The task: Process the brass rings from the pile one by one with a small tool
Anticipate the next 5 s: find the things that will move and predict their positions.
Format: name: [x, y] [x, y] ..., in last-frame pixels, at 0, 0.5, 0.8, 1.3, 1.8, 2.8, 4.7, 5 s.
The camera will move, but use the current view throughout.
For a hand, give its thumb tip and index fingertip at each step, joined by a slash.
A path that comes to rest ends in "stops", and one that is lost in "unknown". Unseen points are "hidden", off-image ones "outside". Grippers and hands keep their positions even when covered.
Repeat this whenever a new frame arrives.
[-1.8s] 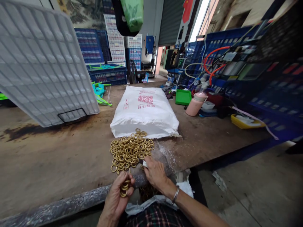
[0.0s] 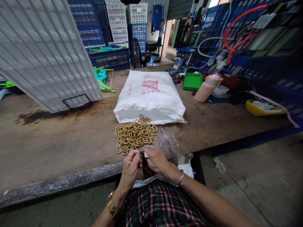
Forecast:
small knife with white-wrapped handle: [145, 155] [148, 148] [148, 144] [147, 142] [154, 142] [154, 143] [144, 146] [145, 145]
handful of brass rings: hidden hidden [136, 169] [135, 166] [137, 160] [141, 164] hidden hidden
left hand: [140, 152]/[140, 158] [145, 157]/[144, 164] [138, 153]/[139, 158] [137, 153]/[137, 155] [139, 146]/[139, 146] [144, 149]/[144, 153] unknown
right hand: [148, 158]/[144, 158] [151, 152]/[148, 151] [150, 146]/[146, 141] [150, 144]/[146, 140] [146, 143]/[148, 147] [148, 144]/[148, 150] [152, 146]/[145, 143] [153, 147]/[144, 142]

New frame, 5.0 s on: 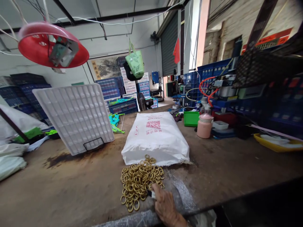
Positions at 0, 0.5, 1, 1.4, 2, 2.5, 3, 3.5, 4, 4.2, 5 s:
small knife with white-wrapped handle: [152, 195] [157, 198] [162, 201] [161, 196] [157, 198] [155, 211] [159, 196] [162, 168] [158, 193] [154, 199] [154, 199]
brass ring: hidden hidden [152, 206] [153, 205] [150, 205] [149, 208] [154, 213] hidden hidden hidden hidden
brass ring: hidden hidden hidden hidden hidden hidden hidden hidden [150, 195] [146, 200] [147, 204]
right hand: [161, 198]/[151, 190] [157, 201]/[151, 197] [154, 202]/[155, 208] [154, 197]/[157, 205] [151, 200]/[154, 209] [159, 216]/[154, 215] [163, 201]/[159, 197] [162, 170]/[163, 169] [153, 192]/[150, 192] [148, 197]/[148, 202] [148, 198]/[152, 207]

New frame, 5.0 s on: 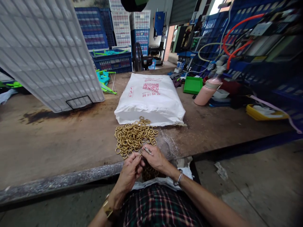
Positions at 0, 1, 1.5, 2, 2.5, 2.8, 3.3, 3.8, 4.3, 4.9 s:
small knife with white-wrapped handle: [147, 151] [146, 147] [143, 146] [149, 148] [149, 151] [149, 152] [151, 148] [147, 156] [146, 155] [149, 141]
brass ring: [141, 154] [138, 158] [131, 172] hidden hidden hidden hidden hidden hidden hidden
brass ring: hidden hidden hidden [142, 152] [143, 161] [143, 156] [144, 154] [141, 153] [141, 155] hidden
left hand: [141, 155]/[142, 160] [137, 158]/[140, 167] [135, 159]/[135, 159] [137, 157]/[135, 151] [144, 163]/[146, 161] [147, 158]/[146, 162] [145, 154]/[144, 161] [142, 153]/[142, 160] [143, 155]/[142, 164] [142, 159]/[142, 155]
right hand: [142, 150]/[146, 156] [147, 149]/[145, 147] [145, 148]/[142, 145] [145, 152]/[143, 153] [146, 160]/[143, 156] [145, 154]/[148, 157] [145, 150]/[147, 156] [148, 158]/[146, 160] [149, 158]/[146, 157] [150, 142]/[149, 139]

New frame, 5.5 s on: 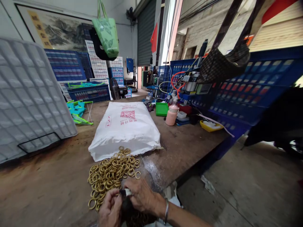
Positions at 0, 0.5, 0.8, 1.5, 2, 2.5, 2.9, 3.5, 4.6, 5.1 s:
small knife with white-wrapped handle: [127, 192] [129, 196] [134, 190] [133, 184] [132, 186] [129, 198] [128, 197] [129, 198] [138, 173] [133, 185]
handful of brass rings: [119, 223] [121, 217] [122, 214] hidden hidden hidden hidden hidden [117, 223] [119, 218]
left hand: [121, 192]/[121, 192] [125, 195]/[124, 200] [125, 193]/[123, 203] [125, 194]/[126, 198] [123, 196]/[124, 206] [121, 195]/[122, 203] [121, 195]/[122, 204] [122, 197]/[123, 206] [120, 202]/[122, 200] [120, 195]/[121, 195]
right hand: [131, 195]/[125, 193] [129, 199]/[129, 201] [127, 194]/[130, 198] [126, 190]/[129, 194] [125, 192]/[127, 198] [131, 201]/[127, 205] [130, 200]/[128, 204] [130, 201]/[127, 204] [137, 176]/[137, 171] [128, 187]/[129, 189]

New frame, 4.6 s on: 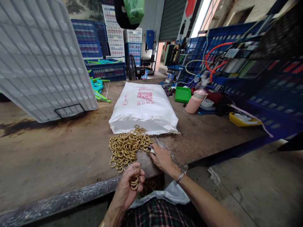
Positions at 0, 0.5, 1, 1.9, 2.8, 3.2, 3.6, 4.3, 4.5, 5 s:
small knife with white-wrapped handle: [152, 150] [149, 158] [146, 160] [144, 167] [148, 147] [150, 149] [150, 157] [148, 160] [148, 157] [145, 165]
handful of brass rings: [134, 182] [136, 178] hidden hidden [136, 183] [137, 178] [140, 174] hidden hidden hidden
left hand: [137, 168]/[138, 167] [138, 163]/[138, 163] [141, 164]/[141, 170] [138, 164]/[138, 171] [139, 170]/[139, 170] [139, 162]/[139, 169] [142, 159]/[141, 164] [143, 163]/[143, 166] [143, 162]/[143, 166] [141, 161]/[140, 168]
right hand: [151, 152]/[151, 149] [144, 158]/[145, 161] [141, 162]/[145, 167] [146, 172]/[142, 172] [147, 148]/[148, 145] [149, 150]/[147, 149] [144, 158]/[144, 159] [142, 159]/[144, 163] [142, 159]/[144, 163] [147, 167]/[144, 169]

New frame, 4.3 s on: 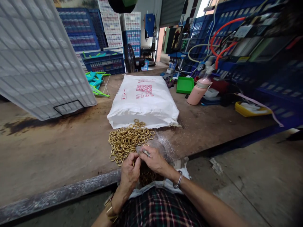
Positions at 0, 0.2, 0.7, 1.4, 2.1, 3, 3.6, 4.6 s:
small knife with white-wrapped handle: [147, 153] [147, 151] [144, 158] [142, 159] [144, 160] [148, 149] [147, 148] [147, 155]
handful of brass rings: hidden hidden hidden hidden hidden [131, 172] [131, 165] [135, 171]
brass ring: hidden hidden [146, 146] [146, 146] [146, 146] [144, 152] [140, 158] [137, 157]
left hand: [141, 157]/[142, 159] [141, 156]/[142, 159] [139, 155]/[139, 161] [139, 156]/[140, 160] [140, 158]/[139, 165] [133, 158]/[134, 162] [141, 160]/[142, 160] [137, 158]/[139, 162]
right hand: [140, 153]/[142, 157] [141, 153]/[143, 156] [146, 160]/[143, 162] [145, 162]/[142, 162] [147, 161]/[143, 157] [148, 150]/[146, 150] [140, 154]/[142, 155] [144, 156]/[142, 160]

